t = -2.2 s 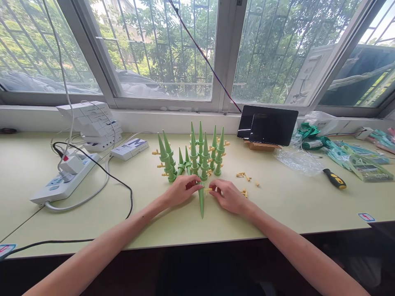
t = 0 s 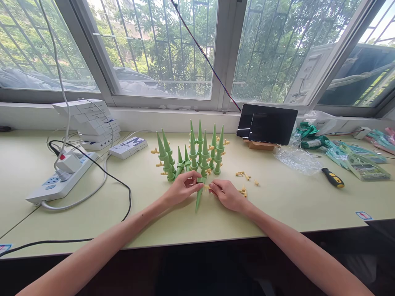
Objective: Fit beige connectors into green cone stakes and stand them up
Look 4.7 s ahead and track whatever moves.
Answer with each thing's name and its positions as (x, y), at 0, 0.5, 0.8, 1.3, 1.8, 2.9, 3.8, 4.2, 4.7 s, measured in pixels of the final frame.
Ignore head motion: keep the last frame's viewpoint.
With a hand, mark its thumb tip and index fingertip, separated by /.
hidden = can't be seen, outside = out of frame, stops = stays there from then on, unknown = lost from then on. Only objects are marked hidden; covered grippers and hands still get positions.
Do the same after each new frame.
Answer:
right hand: (210, 183)/(214, 195) (210, 184)/(213, 195) (209, 186)/(209, 193) (208, 189)/(209, 192) (209, 189)/(212, 196) (209, 188)/(209, 194) (208, 188)/(207, 190) (208, 188)/(212, 197) (208, 188)/(207, 190)

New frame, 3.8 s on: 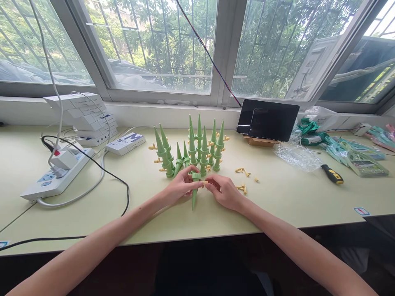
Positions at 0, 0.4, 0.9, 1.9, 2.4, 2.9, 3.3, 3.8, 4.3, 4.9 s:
right hand: (207, 184)/(206, 187) (207, 184)/(211, 194) (206, 185)/(206, 187) (208, 184)/(209, 191) (208, 186)/(210, 193) (207, 186)/(207, 188) (209, 184)/(212, 195) (208, 185)/(207, 190) (208, 185)/(213, 194) (207, 184)/(215, 194)

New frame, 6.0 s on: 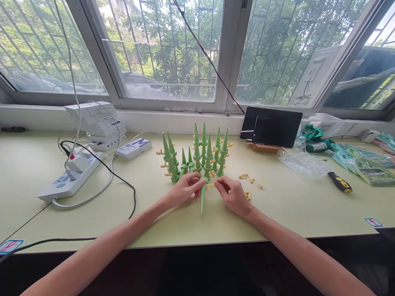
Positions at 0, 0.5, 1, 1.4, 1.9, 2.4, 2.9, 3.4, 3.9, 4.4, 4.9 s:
green cone stake: (203, 194) (210, 192) (217, 186) (222, 179) (222, 177) (222, 172) stops
beige connector: (210, 186) hidden hidden hidden hidden hidden (226, 174) stops
green cone stake: (191, 167) (191, 167) (191, 167) (191, 167) (191, 167) (191, 167) (191, 167) (191, 167) (191, 167) (193, 171) (191, 178)
left hand: (207, 181)/(203, 186) (208, 182)/(204, 192) (208, 186)/(198, 197) (205, 187)/(194, 195) (205, 187)/(195, 195) (205, 187)/(197, 195) (202, 192)/(196, 198) (198, 189)/(195, 194) (195, 176)/(192, 165) (194, 176)/(195, 163) (191, 177)/(192, 166)
right hand: (216, 183)/(217, 190) (209, 200)/(206, 189) (217, 186)/(217, 188) (223, 176)/(226, 182) (223, 176)/(225, 180) (225, 173)/(226, 168) (243, 174)/(240, 175) (242, 177)/(241, 180) (241, 178)/(239, 181) (240, 175)/(239, 179) (241, 191)/(240, 193)

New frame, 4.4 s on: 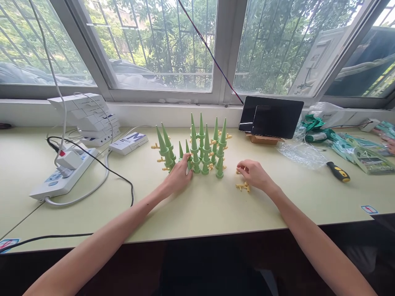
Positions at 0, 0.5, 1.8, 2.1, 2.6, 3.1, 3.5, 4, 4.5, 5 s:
green cone stake: (189, 165) (187, 172) (196, 190) (196, 192) (199, 192) (201, 194) (201, 193) (204, 192) stops
beige connector: (239, 186) (239, 186) (223, 180) (213, 183) (211, 185) stops
left hand: (191, 170)/(193, 157) (189, 171)/(190, 160) (203, 178)/(199, 179) (203, 176)/(196, 180) (204, 177)/(198, 182) (205, 179)/(200, 182) (206, 179)/(203, 182) (204, 183)/(202, 186) (206, 184)/(204, 186) (206, 184)/(205, 183)
right hand: (239, 168)/(238, 172) (239, 184)/(238, 185) (228, 181)/(225, 188) (215, 182)/(216, 186) (213, 184)/(212, 186) (211, 184)/(211, 187) (212, 184)/(212, 187) (213, 184)/(210, 184) (212, 185)/(212, 187) (213, 183)/(214, 190)

